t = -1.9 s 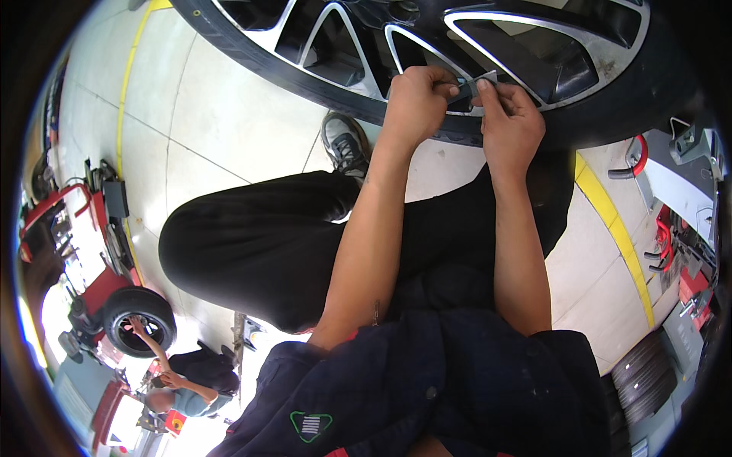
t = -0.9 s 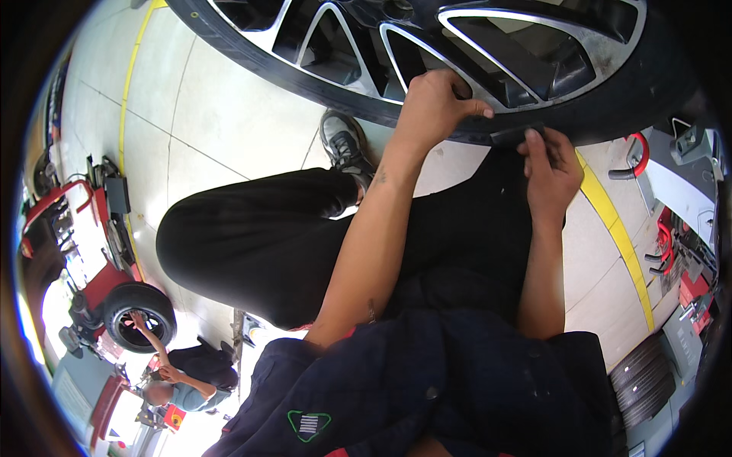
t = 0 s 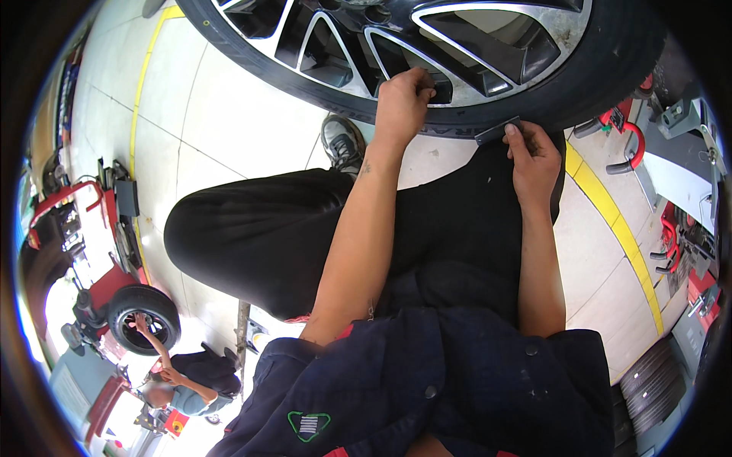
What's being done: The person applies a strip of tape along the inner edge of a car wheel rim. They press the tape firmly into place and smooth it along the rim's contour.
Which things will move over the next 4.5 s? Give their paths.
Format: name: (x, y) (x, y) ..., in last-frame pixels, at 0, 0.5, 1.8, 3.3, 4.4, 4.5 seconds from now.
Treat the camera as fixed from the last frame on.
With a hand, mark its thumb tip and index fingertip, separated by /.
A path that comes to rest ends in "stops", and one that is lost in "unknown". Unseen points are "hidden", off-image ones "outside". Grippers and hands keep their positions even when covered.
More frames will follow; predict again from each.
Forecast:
flat dark gray strip: (496, 131) (495, 132) hidden (480, 72) (498, 66) (502, 65)
left hand: (435, 93)/(428, 84) (452, 100)/(448, 95) (499, 101)/(489, 90) (480, 68)/(472, 70) (502, 63)/(494, 61) (504, 63)/(495, 62)

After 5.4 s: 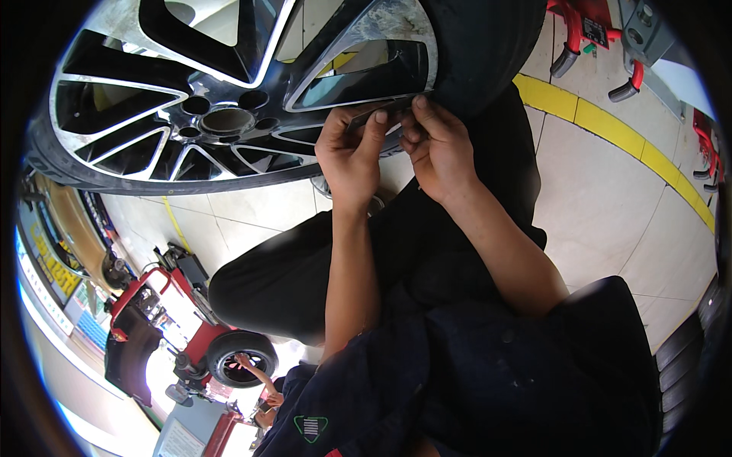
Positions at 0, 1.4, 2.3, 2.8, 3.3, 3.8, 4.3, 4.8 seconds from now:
flat dark gray strip: (383, 111) (384, 113) (379, 113) (386, 108) (388, 110) (433, 90) (421, 89) (416, 82)
left hand: (381, 115)/(376, 109) (381, 116)/(378, 121) (378, 116)/(372, 121) (382, 111)/(377, 114) (380, 117)/(373, 125) (405, 101)/(401, 96) (423, 55)/(417, 57) (414, 53)/(405, 54)
right hand: (421, 99)/(413, 109) (423, 98)/(415, 111) (420, 96)/(410, 109) (424, 91)/(411, 107) (419, 90)/(410, 104) (437, 86)/(436, 87) (426, 84)/(430, 86) (415, 77)/(420, 82)

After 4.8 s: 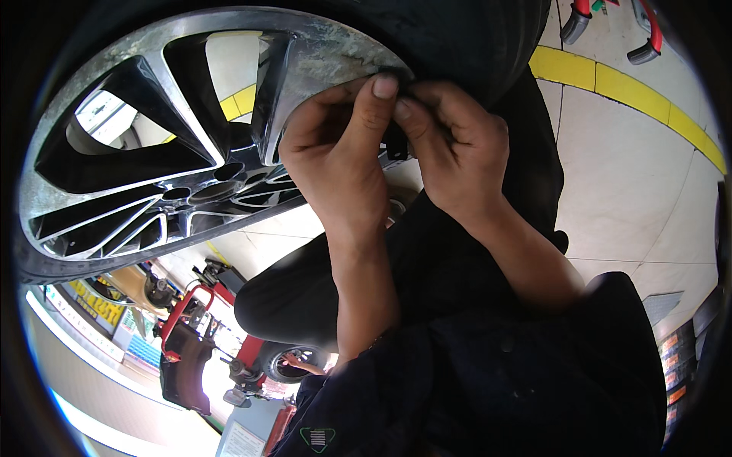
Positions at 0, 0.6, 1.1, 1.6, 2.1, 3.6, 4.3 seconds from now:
flat dark gray strip: (396, 114) (398, 109) (400, 103) (398, 105) (393, 102) (388, 100) (384, 98)
left hand: (383, 82)/(373, 82) (377, 80)/(368, 85) (382, 82)/(373, 84) (381, 84)/(370, 82) (376, 88)/(366, 83) (374, 94)/(370, 90) (370, 106)/(360, 95)
right hand: (394, 105)/(403, 108) (395, 124)/(399, 122) (400, 133)/(402, 112) (404, 126)/(402, 90) (398, 114)/(392, 83) (403, 114)/(391, 81) (397, 112)/(386, 80)

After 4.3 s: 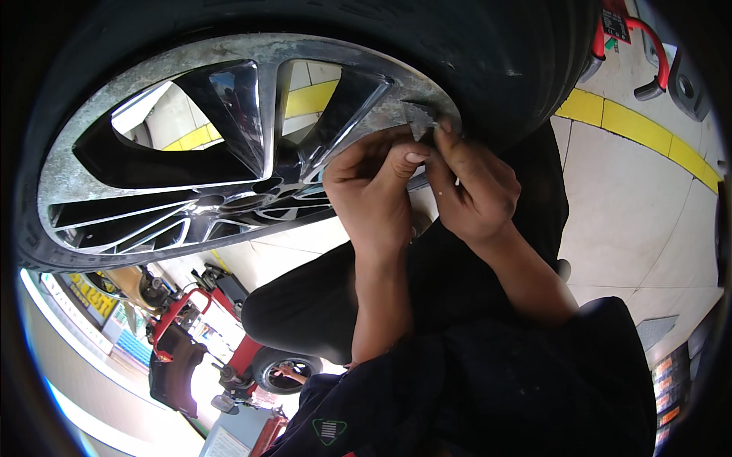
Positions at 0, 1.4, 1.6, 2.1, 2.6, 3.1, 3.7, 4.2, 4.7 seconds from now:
flat dark gray strip: (426, 135) (414, 129) (411, 149) (611, 125) (473, 147) (454, 129) (439, 130) (443, 128) (439, 123)
left hand: (413, 141)/(402, 128) (372, 169)/(366, 163) (334, 192)/(335, 185) (418, 110)/(421, 141) (394, 130)/(416, 131) (440, 136)/(429, 126) (429, 139)/(419, 134) (433, 139)/(425, 128) (427, 132)/(418, 129)
right hand: (433, 147)/(432, 120) (415, 147)/(413, 119) (437, 164)/(428, 146) (593, 152)/(606, 131) (486, 169)/(492, 144) (439, 171)/(442, 150) (436, 173)/(430, 151) (430, 180)/(427, 153) (424, 171)/(420, 146)

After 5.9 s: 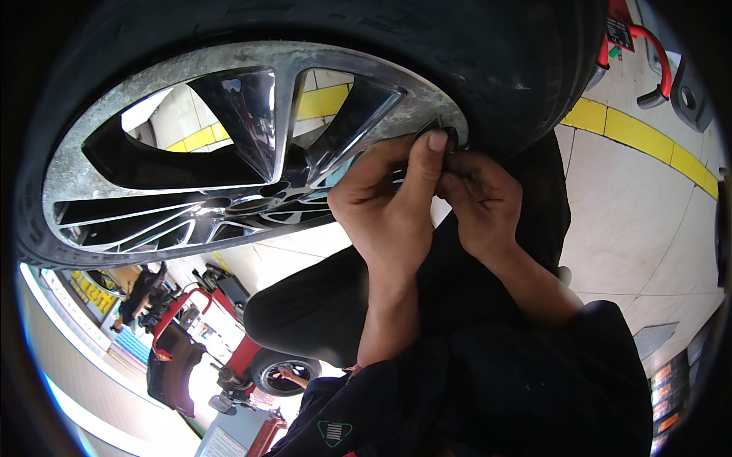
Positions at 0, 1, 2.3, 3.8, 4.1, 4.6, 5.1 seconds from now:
flat dark gray strip: (450, 139) (455, 144) (464, 147) (460, 140) (465, 141) (457, 151) (458, 147)
left hand: (436, 138)/(431, 138) (443, 140)/(437, 138) (459, 136)/(446, 141) (454, 129)/(443, 141) (454, 126)/(447, 140) (449, 133)/(440, 146) (450, 126)/(440, 138)

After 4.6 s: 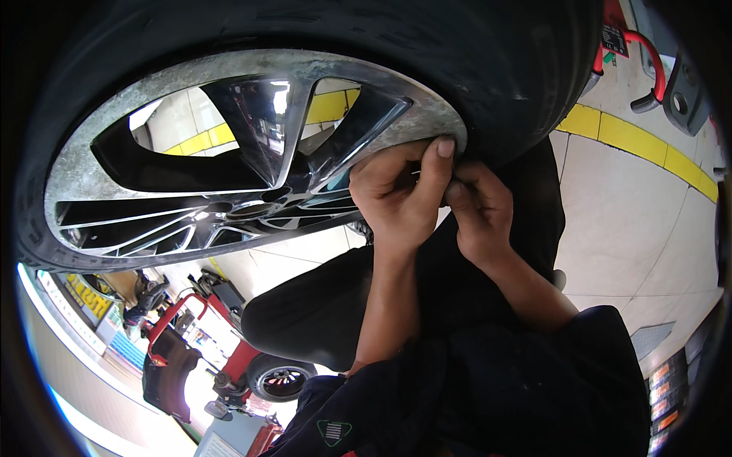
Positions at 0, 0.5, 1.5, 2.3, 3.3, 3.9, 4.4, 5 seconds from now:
flat dark gray strip: (454, 158) (455, 154) (453, 155) (449, 149) stops
left hand: (446, 140)/(437, 154) (447, 134)/(438, 145) (447, 130)/(438, 141) (436, 129)/(434, 142) (415, 130)/(430, 155) (422, 127)/(434, 150) (425, 133)/(435, 151) (425, 121)/(440, 152)
right hand: (445, 187)/(442, 185) (444, 179)/(441, 178) (438, 172)/(437, 169) (436, 169)/(436, 169) (424, 174)/(420, 171) (429, 169)/(425, 164) (434, 180)/(433, 178) (431, 172)/(428, 172)

